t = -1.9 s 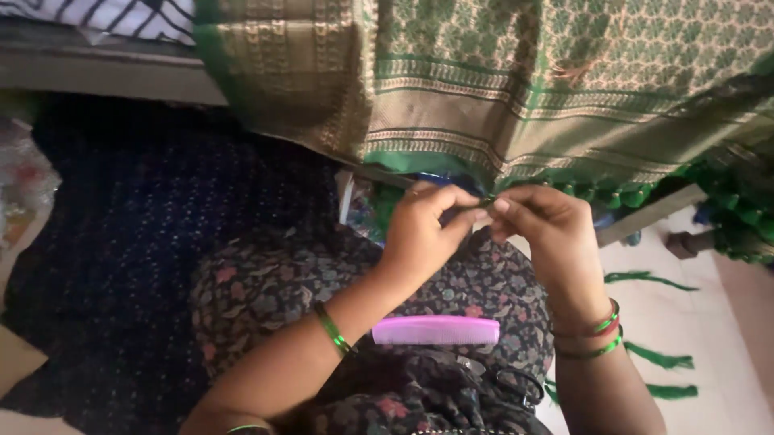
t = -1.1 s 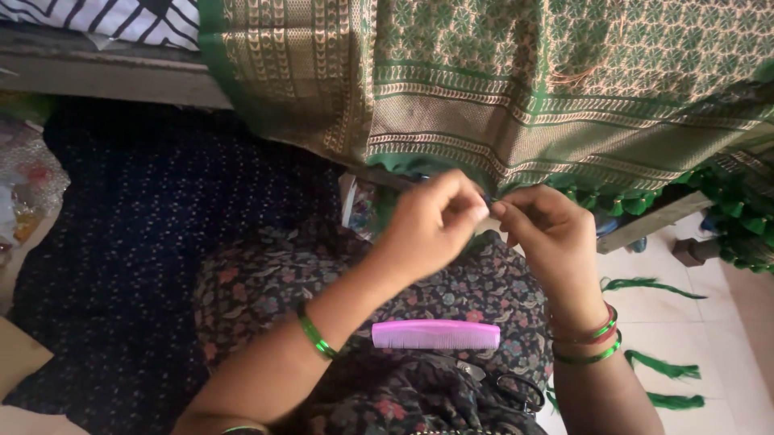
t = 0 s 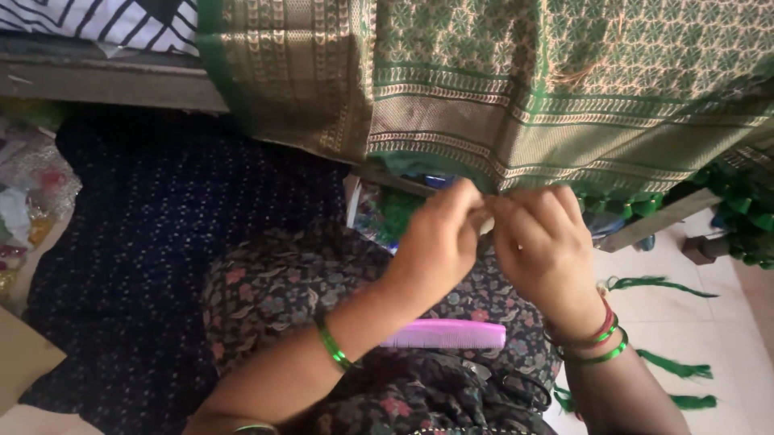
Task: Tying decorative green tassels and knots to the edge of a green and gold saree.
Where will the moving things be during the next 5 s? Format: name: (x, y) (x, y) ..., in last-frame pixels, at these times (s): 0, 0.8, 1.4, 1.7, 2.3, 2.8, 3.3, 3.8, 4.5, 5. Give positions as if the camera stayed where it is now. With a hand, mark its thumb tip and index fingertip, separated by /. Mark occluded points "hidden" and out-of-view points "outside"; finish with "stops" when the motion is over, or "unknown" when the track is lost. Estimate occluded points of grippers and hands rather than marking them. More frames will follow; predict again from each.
green and gold saree: (490, 87) (484, 89) (488, 91) (483, 89) (476, 97) (473, 99) (471, 95) (476, 96) (483, 96) (498, 108)
green silk thread bundle with needle: hidden (472, 236) (474, 242) (470, 231) (464, 224) (464, 241) (465, 224) (478, 255) (471, 246) (473, 244)
left hand: (484, 218)/(480, 210) (493, 241)/(492, 229) (481, 215)/(481, 206) (473, 198)/(465, 199) (498, 219)/(497, 208) (477, 210)/(471, 206) (492, 218)/(486, 213) (501, 228)/(498, 219) (475, 210)/(476, 211) (478, 227)/(471, 226)
right hand: (505, 214)/(492, 195) (503, 225)/(503, 217) (520, 222)/(521, 213) (522, 229)/(497, 215) (521, 227)/(518, 217) (498, 212)/(488, 200) (522, 218)/(520, 206) (519, 238)/(531, 214) (526, 233)/(534, 234) (501, 346)/(496, 336)

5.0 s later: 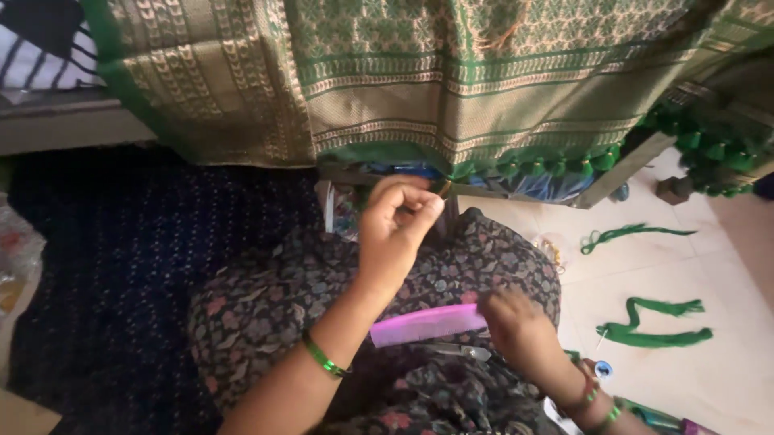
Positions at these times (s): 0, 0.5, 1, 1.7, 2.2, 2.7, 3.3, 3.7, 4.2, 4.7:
green and gold saree: (423, 73) (423, 73) (423, 73) (423, 73) (423, 73) (477, 93) (459, 93) stops
black-handled scissors: (486, 355) (530, 393) (558, 301) (609, 287) (744, 268) (731, 259) (716, 248) (649, 221) (585, 220) (544, 203)
green silk thread bundle with needle: (443, 220) (451, 225) (447, 221) (446, 181) (446, 181) (446, 181) (446, 181) (446, 181) (442, 198) (434, 217)
left hand: (440, 202)/(433, 202) (459, 177)/(454, 178) (446, 186)/(441, 190) (443, 174)/(430, 174) (602, 155)/(613, 153) (633, 179)/(625, 182) (571, 194)/(565, 196) (440, 167)/(433, 142) (457, 161)/(463, 165) (451, 171)/(461, 172)
right hand: (489, 316)/(482, 307) (550, 429)/(543, 398) (560, 345)/(565, 334) (622, 326)/(627, 312) outside unknown

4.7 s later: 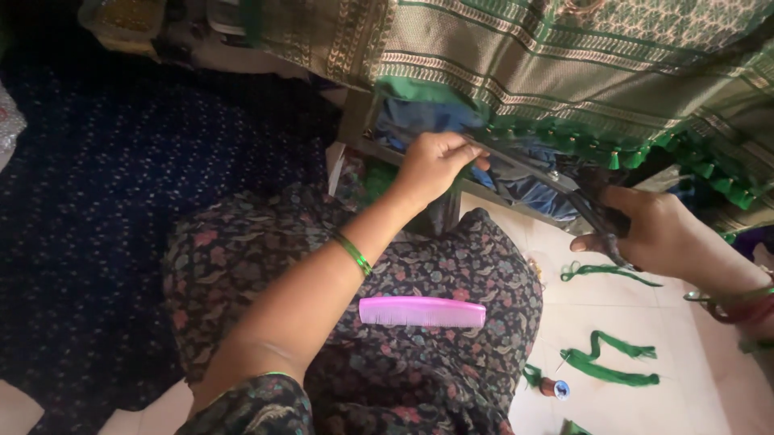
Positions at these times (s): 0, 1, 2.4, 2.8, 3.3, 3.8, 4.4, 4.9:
green and gold saree: (514, 63) (514, 63) (514, 63) (514, 63) (432, 62) (435, 60) (431, 55) (451, 52)
black-handled scissors: (562, 186) (450, 331) stops
green silk thread bundle with needle: (447, 193) (351, 292) (405, 216) (467, 232) (422, 221) (435, 222) (433, 202) (429, 196)
left hand: (477, 148)/(485, 153) (334, 305)/(345, 310) (408, 229)/(413, 202) (395, 239)/(389, 234) (444, 171)/(447, 170) (448, 184)/(456, 167) (441, 168)/(438, 191) (435, 161)/(446, 174)
right hand: (570, 245)/(599, 211) (441, 292)/(429, 288) (430, 216)/(426, 207) (586, 189)/(574, 187) (458, 206)/(454, 202) (469, 204)/(462, 201) (505, 158)/(524, 156) (456, 169)/(452, 163)

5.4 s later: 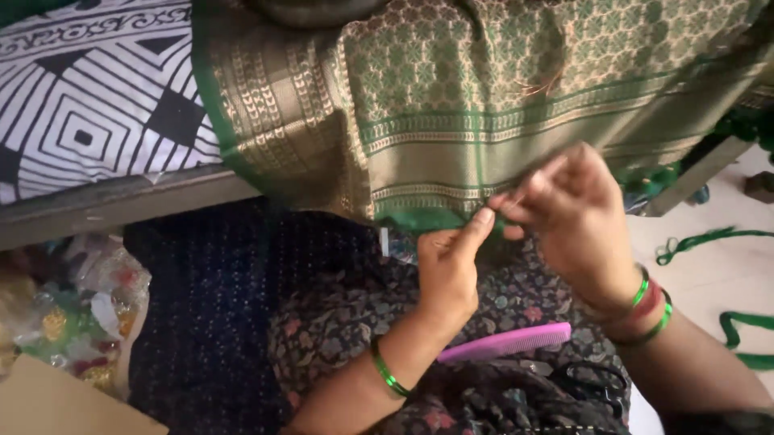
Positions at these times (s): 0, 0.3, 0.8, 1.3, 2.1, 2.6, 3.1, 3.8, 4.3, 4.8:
green and gold saree: (466, 115) (464, 109) (456, 116) (438, 145) stops
pink plastic comb: (504, 342) (504, 342) (504, 342) (504, 342) (523, 343) (602, 297) (620, 278) (599, 272) (622, 273) (561, 304)
green silk thread bundle with needle: (496, 251) (487, 242) (527, 183) (644, 260) (619, 253) (619, 310) (592, 310) (576, 307) (578, 306) (583, 306)
left hand: (483, 216)/(484, 245) (477, 211)/(478, 237) (481, 205)/(494, 227) (498, 241)/(509, 226) (630, 249)/(637, 244) (580, 330)/(588, 329) (545, 327)/(550, 328) (531, 322)/(537, 322) stops
right hand: (539, 191)/(537, 198) (547, 171)/(559, 166) (686, 104)/(667, 120) (627, 225)/(627, 224) (555, 376)/(560, 356) (646, 356)/(646, 349) (646, 330)/(648, 329) (626, 318)/(631, 315) (628, 324)/(635, 320) (614, 346)/(611, 329)

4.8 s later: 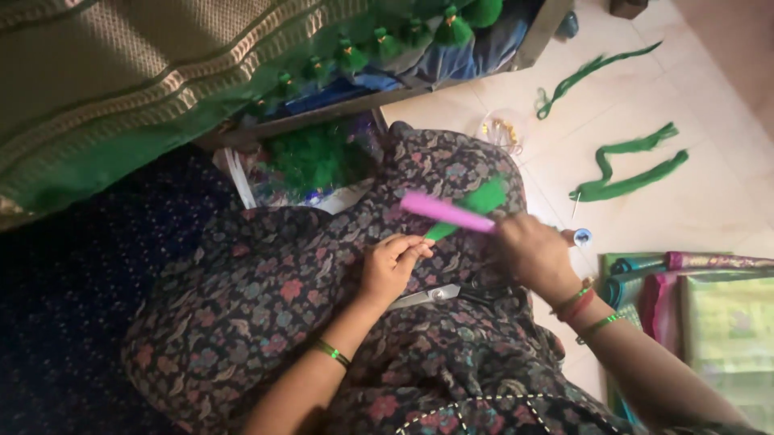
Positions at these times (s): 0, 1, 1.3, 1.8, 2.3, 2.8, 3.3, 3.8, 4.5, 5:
green and gold saree: (187, 75) (187, 75) (187, 75) (187, 75) (187, 75) (187, 75) (187, 75) (187, 75) (195, 34) (158, 60)
pink plastic comb: (450, 213) (530, 165) (500, 174) (486, 186) (457, 208) (526, 158) (446, 264) (371, 323) stops
green silk thread bundle with needle: (472, 207) (462, 208) (460, 207) (455, 214) (464, 197) (461, 202) (351, 205) (323, 220) (344, 199) (328, 207)
left hand: (422, 243)/(428, 240) (418, 243)/(425, 239) (420, 242)/(426, 239) (423, 244)/(428, 239) (420, 241)/(425, 238) (418, 242)/(424, 238) (323, 227)/(325, 217) (362, 248)/(360, 224) (298, 171)/(310, 169) (296, 199)/(300, 187)
right hand: (509, 236)/(503, 220) (541, 212)/(544, 204) (535, 220)/(535, 216) (527, 231)/(528, 219) (516, 237)/(509, 221) (543, 205)/(546, 197) (493, 243)/(484, 230) (352, 227)/(345, 221) (352, 172)/(349, 166) (357, 172)/(346, 178)

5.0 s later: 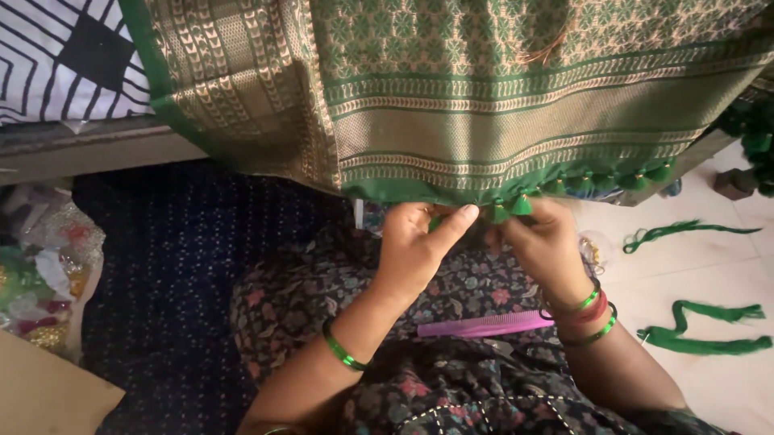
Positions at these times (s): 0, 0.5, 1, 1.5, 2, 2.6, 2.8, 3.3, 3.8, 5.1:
green and gold saree: (435, 99) (438, 91) (449, 89) (448, 90) (439, 90) (442, 97) (445, 97) (440, 87) (454, 86) (465, 77)
green silk thread bundle with needle: (466, 232) (469, 231) (467, 233) (465, 229) (500, 165) (544, 236) (479, 252) (457, 228) (462, 231) (478, 214)
left hand: (471, 211)/(474, 206) (467, 203)/(475, 207) (465, 195)/(469, 216) (466, 192)/(485, 201) (462, 180)/(482, 193) (465, 207)/(469, 198) (471, 210)/(475, 202) (449, 205)/(455, 198) (467, 199)/(474, 200) (470, 188)/(483, 192)
right hand: (499, 215)/(490, 217) (499, 224)/(502, 212) (493, 191)/(497, 182) (539, 167)/(553, 165) (630, 80)/(636, 59) unknown

